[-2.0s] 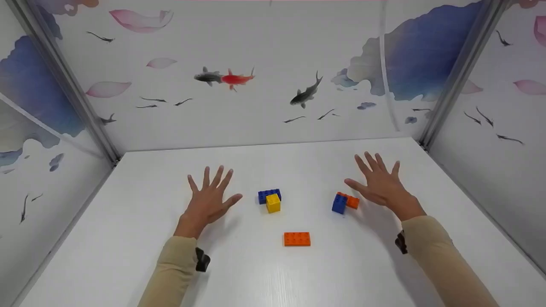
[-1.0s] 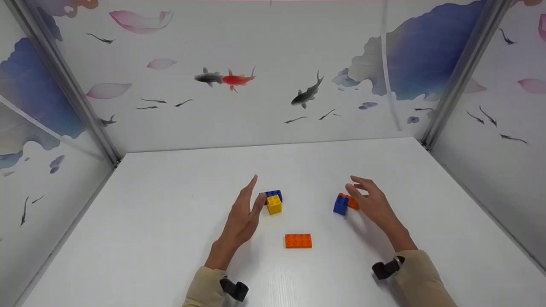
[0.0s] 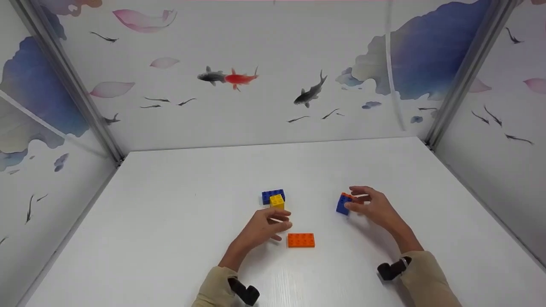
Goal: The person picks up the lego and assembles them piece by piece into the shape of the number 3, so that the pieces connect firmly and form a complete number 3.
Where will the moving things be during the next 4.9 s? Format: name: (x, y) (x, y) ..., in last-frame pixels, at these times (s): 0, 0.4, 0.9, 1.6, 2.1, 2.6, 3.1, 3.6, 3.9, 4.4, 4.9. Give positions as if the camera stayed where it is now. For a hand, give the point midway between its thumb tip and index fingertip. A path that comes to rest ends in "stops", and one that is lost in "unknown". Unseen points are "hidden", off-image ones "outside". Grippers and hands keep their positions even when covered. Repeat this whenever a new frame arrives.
small blue square brick: (343, 205) (343, 205) (342, 205) (329, 201) (317, 213) (311, 230) (309, 232) stops
left hand: (295, 219) (299, 231) (301, 237) stops
right hand: (351, 197) (349, 199) (348, 201) (335, 196) (324, 209) (315, 226) (315, 228) stops

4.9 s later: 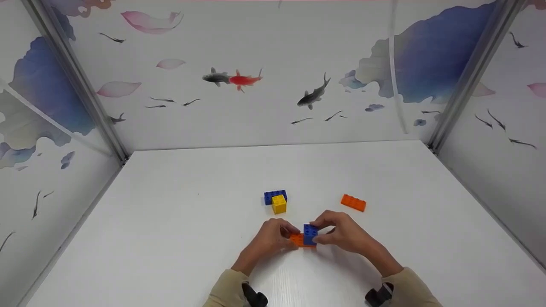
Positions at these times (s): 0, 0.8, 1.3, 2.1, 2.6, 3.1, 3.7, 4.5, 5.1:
long blue brick: (274, 195) (274, 195) (274, 195) (274, 195) (274, 195) (274, 195) (275, 195) (272, 184) (286, 185)
left hand: (301, 240) (303, 239) (303, 239) (297, 235) (279, 217) (269, 197) (273, 195) (270, 185) (282, 186)

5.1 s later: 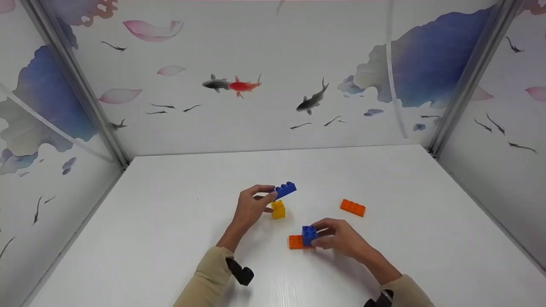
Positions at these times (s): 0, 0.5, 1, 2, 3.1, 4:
long blue brick: (284, 190) (300, 205) (302, 220) (305, 227) stops
left hand: (281, 191) (297, 205) (300, 220) (303, 225) stops

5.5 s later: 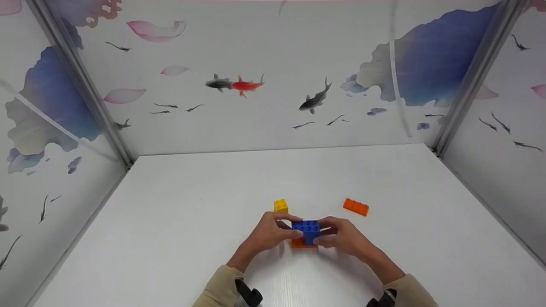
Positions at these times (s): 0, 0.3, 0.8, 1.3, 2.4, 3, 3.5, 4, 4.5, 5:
yellow square brick: (281, 206) (281, 206) (281, 206) (281, 206) (281, 206) (281, 206) (281, 207) (282, 207) (287, 209) (300, 215)
left hand: (306, 227) (306, 227) (306, 227) (306, 227) (280, 207) (283, 201) (285, 204) (285, 203) (291, 205) (304, 210)

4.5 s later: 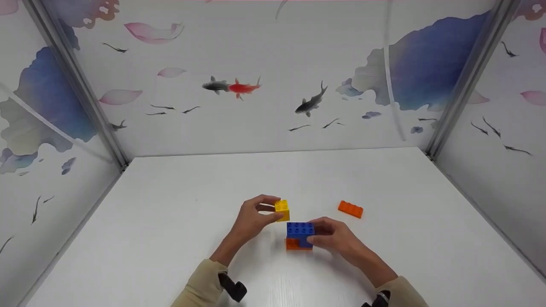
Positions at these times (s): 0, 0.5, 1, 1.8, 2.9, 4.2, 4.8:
yellow square brick: (282, 211) (296, 217) (306, 221) (309, 222) stops
left hand: (287, 207) (299, 212) (309, 216) (312, 218) (313, 221) (301, 219) (300, 225)

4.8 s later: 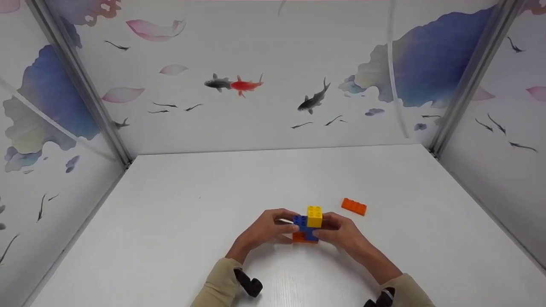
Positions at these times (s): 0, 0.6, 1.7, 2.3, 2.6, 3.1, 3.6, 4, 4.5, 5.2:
flat orange brick: (354, 206) (354, 206) (354, 206) (354, 206) (354, 206) (354, 200) (350, 189) (340, 186) (328, 189) (312, 202)
right hand: (317, 224) (322, 216) (360, 193) (363, 205) (364, 209) (364, 203) (361, 191) (352, 188) (340, 190) (325, 203)

